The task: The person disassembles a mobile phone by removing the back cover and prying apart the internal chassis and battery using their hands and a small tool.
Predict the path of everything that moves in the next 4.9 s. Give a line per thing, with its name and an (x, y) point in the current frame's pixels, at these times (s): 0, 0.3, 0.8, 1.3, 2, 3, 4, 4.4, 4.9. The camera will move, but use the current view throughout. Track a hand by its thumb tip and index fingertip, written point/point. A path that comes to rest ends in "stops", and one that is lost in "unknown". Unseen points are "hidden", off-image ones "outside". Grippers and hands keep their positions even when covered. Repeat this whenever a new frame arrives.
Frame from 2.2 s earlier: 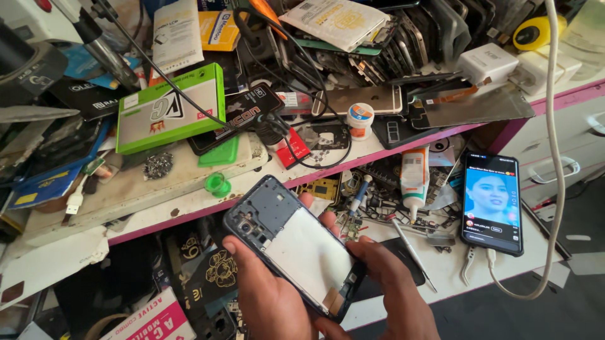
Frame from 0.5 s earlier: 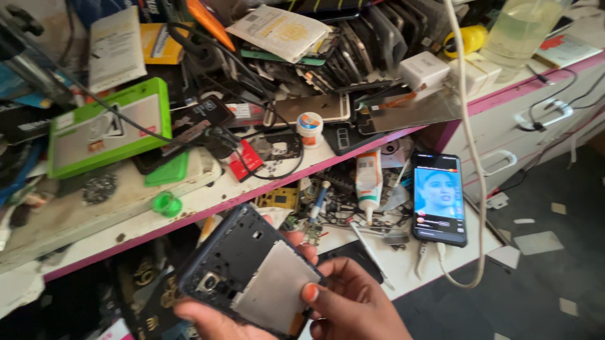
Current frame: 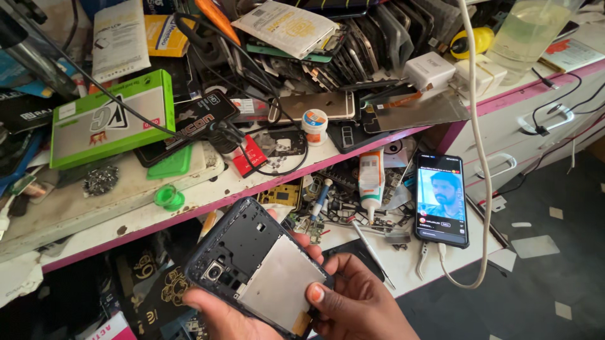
opened smartphone body with battery and circuit board: (257, 270) (256, 269) (256, 265) (255, 273) (281, 258) (279, 256) (290, 252) (336, 263) (331, 259)
dark blue phone midframe with silver sheet: (261, 268) (260, 267) (258, 263) (262, 265) (295, 252) (304, 242) (309, 240) (355, 244) (351, 246)
left hand: (181, 293)/(262, 217) (178, 294)/(264, 215) (182, 273)/(268, 221) (205, 245)/(260, 219) (306, 272)/(301, 228) (311, 269)/(284, 224) (336, 276)/(279, 208) (366, 287)/(321, 212) (359, 308)/(328, 218)
right hand: (312, 286)/(324, 270) (311, 285)/(327, 267) (305, 297)/(329, 267) (354, 245)/(359, 227) (345, 268)/(341, 232) (342, 277)/(334, 239) (337, 283)/(321, 261) (357, 290)/(341, 257) (357, 296)/(349, 278)

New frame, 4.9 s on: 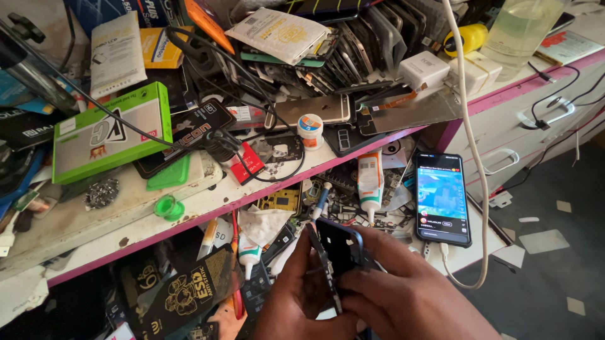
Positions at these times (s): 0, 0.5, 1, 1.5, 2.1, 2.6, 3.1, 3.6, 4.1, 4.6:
opened smartphone body with battery and circuit board: (325, 267) (323, 268) (324, 268) (322, 268) (314, 271) (271, 268) (263, 258) (255, 259) (225, 259) (217, 285)
dark blue phone midframe with silver sheet: (344, 253) (340, 252) (340, 254) (343, 256) (337, 270) (307, 258) (306, 241) (293, 244) (273, 259) (253, 271)
left hand: (354, 316)/(322, 225) (351, 312)/(322, 224) (335, 281)/(322, 227) (349, 305)/(313, 227) (336, 297)/(306, 232) (297, 275)/(281, 231) (292, 271)/(256, 219) (293, 272)/(260, 218) (241, 266)/(255, 224) (174, 275)/(260, 231)
right hand: (351, 304)/(343, 286) (347, 298)/(339, 282) (349, 295)/(346, 285) (350, 292)/(350, 276) (341, 292)/(356, 211) (323, 337)/(328, 240) (323, 314)/(328, 232) (323, 320)/(330, 223) (352, 288)/(341, 217) (324, 316)/(321, 230)

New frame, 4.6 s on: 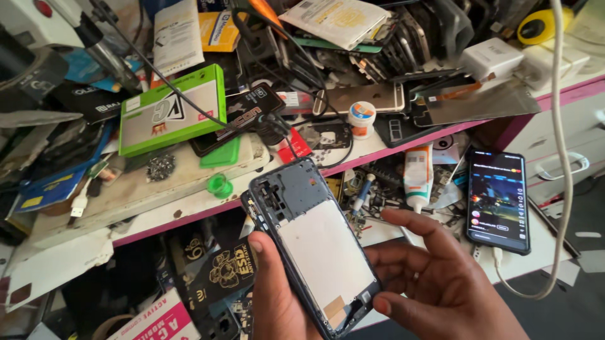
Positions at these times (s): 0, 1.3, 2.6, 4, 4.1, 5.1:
opened smartphone body with battery and circuit board: (282, 255) (262, 243) (274, 235) (288, 248) (290, 249) (280, 247)
dark blue phone midframe with silver sheet: (315, 247) (337, 242) (321, 250) (392, 188) (385, 197) (369, 232)
left hand: (248, 240)/(321, 210) (211, 245)/(271, 204) (233, 234)/(312, 217) (221, 239)/(274, 187) (221, 240)/(277, 185) (213, 235)/(270, 188)
right hand: (383, 299)/(382, 216) (367, 304)/(373, 247) (363, 303)/(355, 245) (427, 239)/(427, 197) (425, 245)/(423, 218) (415, 256)/(414, 233)

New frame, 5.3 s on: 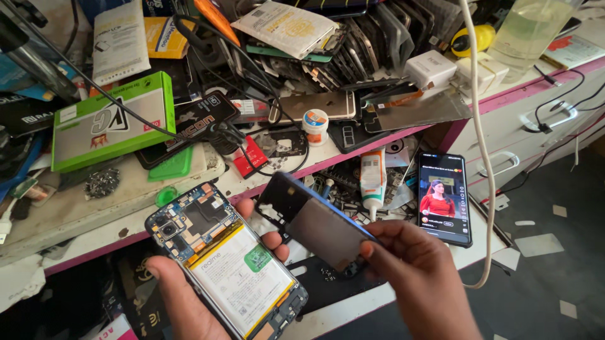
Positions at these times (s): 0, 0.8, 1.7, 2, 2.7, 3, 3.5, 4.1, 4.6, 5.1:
opened smartphone body with battery and circuit board: (227, 262) (240, 261) (285, 273) (283, 274) (262, 266) (254, 263) (254, 263) (252, 267) (251, 265) (253, 277)
dark blue phone midframe with silver sheet: (316, 225) (320, 217) (313, 226) (314, 227) (278, 209) (266, 205) (265, 203) (259, 206) stops
metal tweezers: hidden hidden hidden hidden hidden (374, 225) (363, 218) (360, 218) (360, 222) (382, 214)
left hand: (145, 262)/(214, 200) (160, 263)/(223, 206) (255, 245)/(304, 225) (252, 248)/(301, 231) (227, 250)/(268, 217) (230, 255)/(255, 209) (238, 256)/(258, 207) (236, 260)/(256, 209) (238, 257)/(253, 205) (228, 255)/(254, 206)
right hand: (365, 245)/(362, 231) (387, 241)/(379, 229) (384, 223)/(356, 238) (385, 224)/(350, 240) (387, 249)/(387, 232) (387, 232)/(385, 220) (372, 229)/(371, 220) (377, 228)/(367, 219) (368, 231)/(367, 216) (374, 233)/(383, 218)

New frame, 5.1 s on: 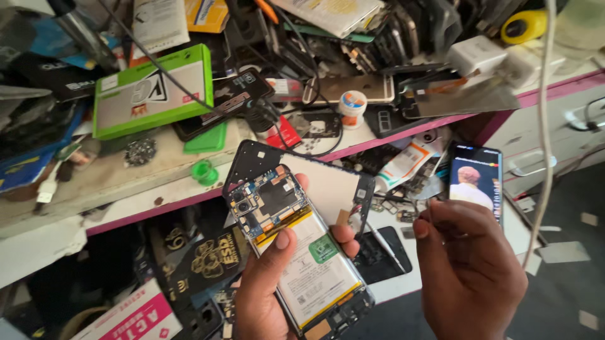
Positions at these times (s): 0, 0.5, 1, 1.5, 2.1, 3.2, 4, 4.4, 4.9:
opened smartphone body with battery and circuit board: (300, 253) (285, 248) (300, 252) (302, 244) (307, 255) (311, 255) (312, 256) stops
dark blue phone midframe with silver sheet: (307, 185) (289, 176) (301, 172) (313, 176) (315, 182) (304, 180) stops
metal tweezers: (435, 203) (377, 243) (359, 236) (371, 238) (379, 233) (366, 234) (389, 230) (387, 229) (381, 228)
left hand: (281, 229)/(298, 183) (273, 240)/(287, 180) (313, 262)/(307, 185) (318, 255)/(304, 181) (314, 267)/(306, 195) (322, 265)/(311, 199) (329, 266)/(316, 198) (334, 268)/(326, 206) (332, 268)/(321, 206)
right hand: (422, 222)/(435, 207) (381, 249)/(383, 230) (381, 249)/(382, 237) (390, 252)/(389, 238) (399, 248)/(401, 234) (388, 249)/(383, 236) (396, 246)/(406, 228) (401, 243)/(405, 227) (398, 246)/(400, 232)

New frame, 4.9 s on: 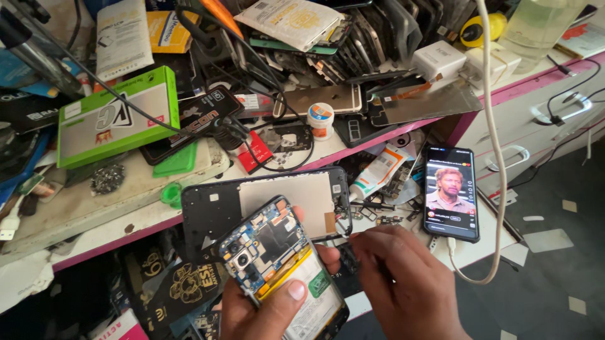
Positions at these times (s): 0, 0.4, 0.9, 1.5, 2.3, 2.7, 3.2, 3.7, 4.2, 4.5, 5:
opened smartphone body with battery and circuit board: (282, 274) (282, 268) (281, 270) (274, 271) (275, 265) (268, 263) (247, 258) (232, 261) (224, 264) (218, 264) (189, 260)
dark blue phone midframe with silver sheet: (267, 200) (269, 200) (272, 197) (267, 196) (268, 193) (271, 192) (249, 187) (239, 184) (234, 185) (228, 184) (201, 180)
metal tweezers: (344, 238) (346, 241) (348, 240) (377, 230) (366, 242) (373, 233) (325, 263) (327, 280) (320, 281) (319, 278) (286, 254)
left hand: (296, 282)/(288, 220) (298, 279)/(287, 218) (294, 277)/(283, 216) (288, 278)/(268, 211) (290, 276)/(276, 215) (278, 271)/(269, 211) (251, 261)/(247, 199) (236, 263)/(235, 202) (228, 265)/(234, 201) (220, 268)/(203, 196) (189, 259)/(194, 187)
right hand: (363, 254)/(361, 240) (354, 254)/(361, 246) (367, 251)/(359, 241) (377, 240)/(367, 236) (381, 239)/(366, 244) (384, 237)/(373, 224) (348, 266)/(340, 255) (322, 293)/(326, 260) (330, 299)/(329, 262) (338, 295)/(340, 271) (369, 329)/(332, 292)

